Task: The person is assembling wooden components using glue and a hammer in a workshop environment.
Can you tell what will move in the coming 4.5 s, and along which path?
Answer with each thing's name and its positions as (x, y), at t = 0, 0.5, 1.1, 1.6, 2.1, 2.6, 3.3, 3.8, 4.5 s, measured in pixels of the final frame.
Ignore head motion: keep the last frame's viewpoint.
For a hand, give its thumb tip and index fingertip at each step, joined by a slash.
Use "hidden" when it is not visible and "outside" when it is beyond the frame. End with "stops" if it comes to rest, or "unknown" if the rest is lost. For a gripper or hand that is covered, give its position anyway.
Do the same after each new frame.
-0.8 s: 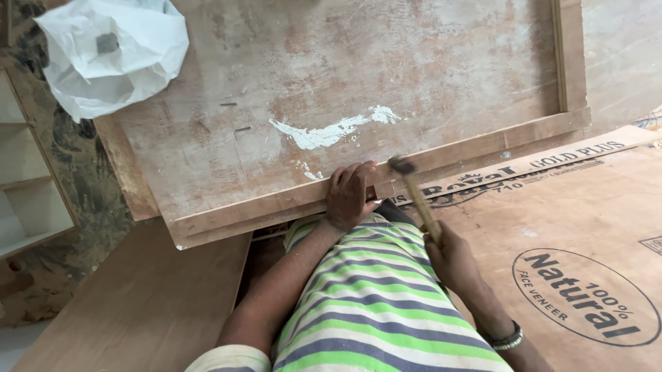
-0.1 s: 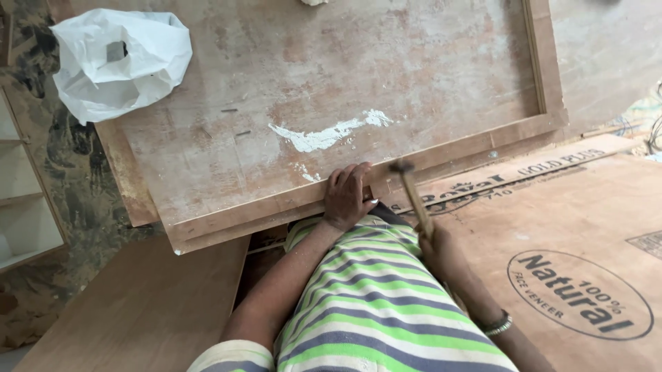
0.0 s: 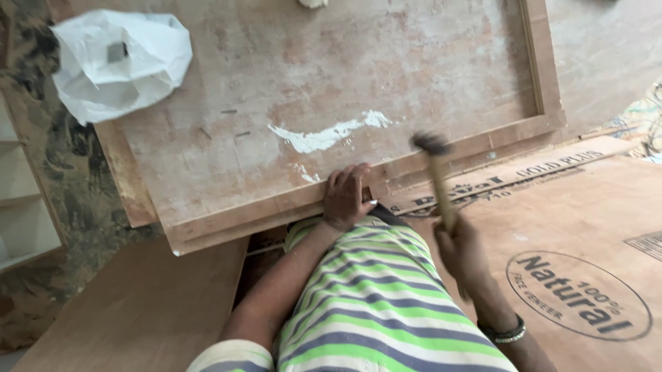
wooden-handled hammer: (444, 199) (494, 221) (418, 211) (417, 204) (493, 226) (438, 213) (416, 208) (442, 174) (630, 124)
small wooden block: (366, 193) (366, 195) (367, 194) (365, 191) (365, 194) (366, 192) (366, 197) (382, 188) (281, 168)
left hand: (376, 205)/(367, 167) (376, 204)/(367, 167) (377, 202)/(368, 168) (375, 202)/(364, 168) (377, 203)/(365, 165) (379, 202)/(366, 164) (375, 199)/(372, 167) (378, 200)/(386, 172) (286, 161)/(287, 152)
right hand: (435, 231)/(432, 224) (446, 234)/(443, 233) (427, 238)/(430, 227) (420, 243)/(425, 231) (444, 234)/(443, 226) (433, 229)/(440, 233) (419, 234)/(420, 225) (437, 197)/(437, 200) (618, 122)/(609, 130)

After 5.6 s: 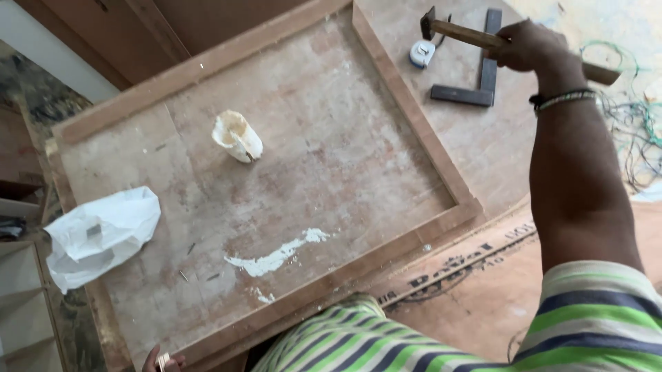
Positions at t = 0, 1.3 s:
wooden-handled hammer: (496, 43) outside
small wooden block: (162, 362) (182, 359)
left hand: (168, 363)/(157, 354) outside/(184, 349)
right hand: (489, 52)/(500, 45) outside

